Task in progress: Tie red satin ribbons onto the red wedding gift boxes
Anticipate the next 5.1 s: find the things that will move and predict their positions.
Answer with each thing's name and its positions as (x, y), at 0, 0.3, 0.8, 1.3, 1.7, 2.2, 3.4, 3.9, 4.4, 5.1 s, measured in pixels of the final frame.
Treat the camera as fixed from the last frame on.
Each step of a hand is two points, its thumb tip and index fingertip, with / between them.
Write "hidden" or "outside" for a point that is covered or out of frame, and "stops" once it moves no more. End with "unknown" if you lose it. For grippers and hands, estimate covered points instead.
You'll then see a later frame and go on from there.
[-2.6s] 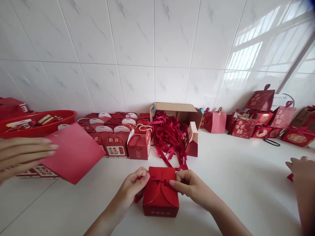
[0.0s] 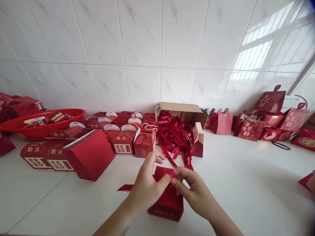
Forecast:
square red gift box with petal lid: (167, 195) (166, 195) (174, 195) (171, 198) (170, 196) (170, 198) (174, 199) (173, 197) (176, 203) (174, 200)
red satin ribbon: (170, 176) (167, 178) (169, 176) (169, 172) (181, 166) (171, 171) (173, 173) (175, 169) (181, 186) (175, 187)
left hand: (168, 172)/(166, 162) (161, 179)/(159, 166) (162, 172)/(154, 178) (170, 172)/(160, 183) (177, 157)/(181, 148) (167, 172)/(163, 176) (169, 173)/(176, 164) (173, 175)/(175, 178) (172, 182)/(174, 185) (163, 176)/(164, 182)
right hand: (171, 177)/(171, 185) (172, 177)/(173, 184) (176, 171)/(175, 179) (172, 173)/(170, 178) (171, 172)/(174, 187) (172, 170)/(182, 175) (172, 176)/(173, 187) (174, 170)/(172, 181) (191, 192)/(184, 186) (188, 182)/(174, 186)

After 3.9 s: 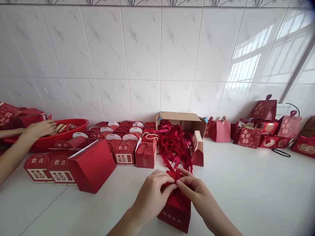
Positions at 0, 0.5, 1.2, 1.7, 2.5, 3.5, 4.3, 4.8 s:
square red gift box with petal lid: (176, 208) (178, 214) (177, 211) (179, 212) (178, 210) (177, 210) (175, 209) (175, 207)
red satin ribbon: (176, 178) (183, 196) (177, 197) (179, 199) (180, 193) (177, 191) (177, 194) (179, 194)
left hand: (175, 184)/(176, 188) (174, 192)/(176, 195) (165, 186)/(166, 192) (176, 191)/(171, 195) (177, 191)/(175, 189) (181, 191)/(175, 191) (178, 195)/(164, 193) (179, 196)/(167, 192)
right hand: (176, 179)/(174, 191) (193, 203)/(186, 196) (190, 191)/(176, 196) (186, 194)/(173, 200) (190, 187)/(181, 186) (183, 190)/(178, 180) (190, 197)/(186, 189) (189, 199)/(189, 197)

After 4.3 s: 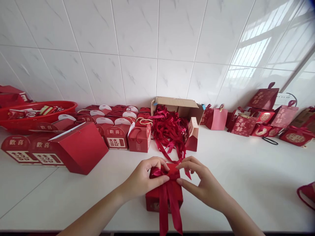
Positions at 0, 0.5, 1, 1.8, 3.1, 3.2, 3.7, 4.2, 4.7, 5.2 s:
square red gift box with petal lid: (164, 190) (164, 189) (165, 193) (163, 193) (160, 194) (161, 194) (167, 195) (170, 196) (172, 197) (174, 196)
red satin ribbon: (167, 177) (169, 177) (169, 180) (167, 180) (165, 177) (165, 178) (171, 174) (172, 179) (172, 181) (173, 184)
left hand: (168, 178)/(153, 176) (169, 179)/(156, 175) (163, 182)/(155, 177) (167, 177)/(152, 173) (167, 178)/(162, 178) (168, 180)/(164, 178) (176, 175)/(166, 177) (174, 181)/(170, 179) (171, 184)/(161, 185) (163, 179)/(154, 188)
right hand: (180, 180)/(176, 172) (178, 181)/(179, 180) (176, 183)/(177, 181) (172, 189)/(178, 184) (169, 168)/(176, 178) (170, 167)/(178, 178) (170, 164)/(182, 175) (177, 163)/(186, 180) (178, 167)/(187, 184) (184, 167)/(188, 184)

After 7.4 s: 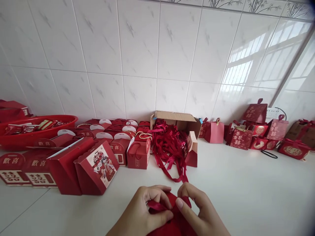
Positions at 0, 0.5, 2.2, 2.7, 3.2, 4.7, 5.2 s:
square red gift box with petal lid: (171, 220) (171, 222) (230, 143) (230, 143) hidden hidden hidden
red satin ribbon: (172, 210) (175, 212) (231, 135) (231, 135) hidden hidden hidden
cream-topped red box with cartoon couple: (191, 149) (191, 149) (191, 149) (192, 148) (191, 139) (119, 179) (121, 180)
scalloped red box with wedding illustration: (97, 168) (97, 168) (97, 168) (97, 168) (97, 168) (95, 187) (96, 193)
large plain red gable box: (67, 167) (67, 167) (67, 167) (67, 167) (67, 167) (67, 167) (54, 183)
left hand: (173, 213)/(170, 212) (173, 212)/(159, 216) (147, 220)/(149, 203) (148, 223)/(149, 209) (142, 223)/(142, 198) (89, 187)/(79, 169) (9, 162)/(36, 155)
right hand: (176, 197)/(184, 209) (178, 189)/(192, 205) (222, 219)/(220, 205) (188, 143)/(202, 135) (200, 144)/(217, 131) (124, 199)/(128, 174) (127, 203)/(133, 172)

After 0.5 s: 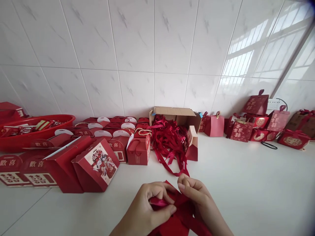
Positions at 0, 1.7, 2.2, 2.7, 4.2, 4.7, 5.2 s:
square red gift box with petal lid: (172, 216) (231, 136) (231, 136) hidden hidden hidden hidden
red satin ribbon: (176, 206) (231, 128) (231, 128) hidden hidden hidden hidden
cream-topped red box with cartoon couple: (192, 144) (192, 144) (192, 142) (191, 134) (119, 177) (120, 178) (110, 185)
scalloped red box with wedding illustration: (97, 166) (97, 166) (97, 166) (97, 166) (96, 185) (97, 191) (97, 191)
large plain red gable box: (65, 165) (65, 165) (65, 165) (65, 165) (65, 165) (53, 183) (50, 187)
left hand: (175, 206)/(160, 211) (150, 214)/(151, 198) (151, 217)/(151, 203) (144, 217)/(143, 193) (88, 186)/(77, 169) (1, 165)/(32, 157) (42, 223)/(30, 182)
right hand: (179, 184)/(193, 199) (222, 210)/(221, 196) (188, 138)/(201, 129) (200, 139)/(218, 124) (126, 195)/(128, 171) (129, 199)/(134, 169) (118, 202)/(121, 174)

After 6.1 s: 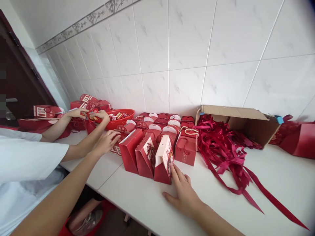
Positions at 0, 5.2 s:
cream-topped red box with cartoon couple: (164, 161) (157, 151)
red box with rounded handles: (117, 146) (223, 211)
left hand: (120, 135)/(119, 133) (228, 226)/(232, 193)
right hand: (168, 193)/(170, 165) outside

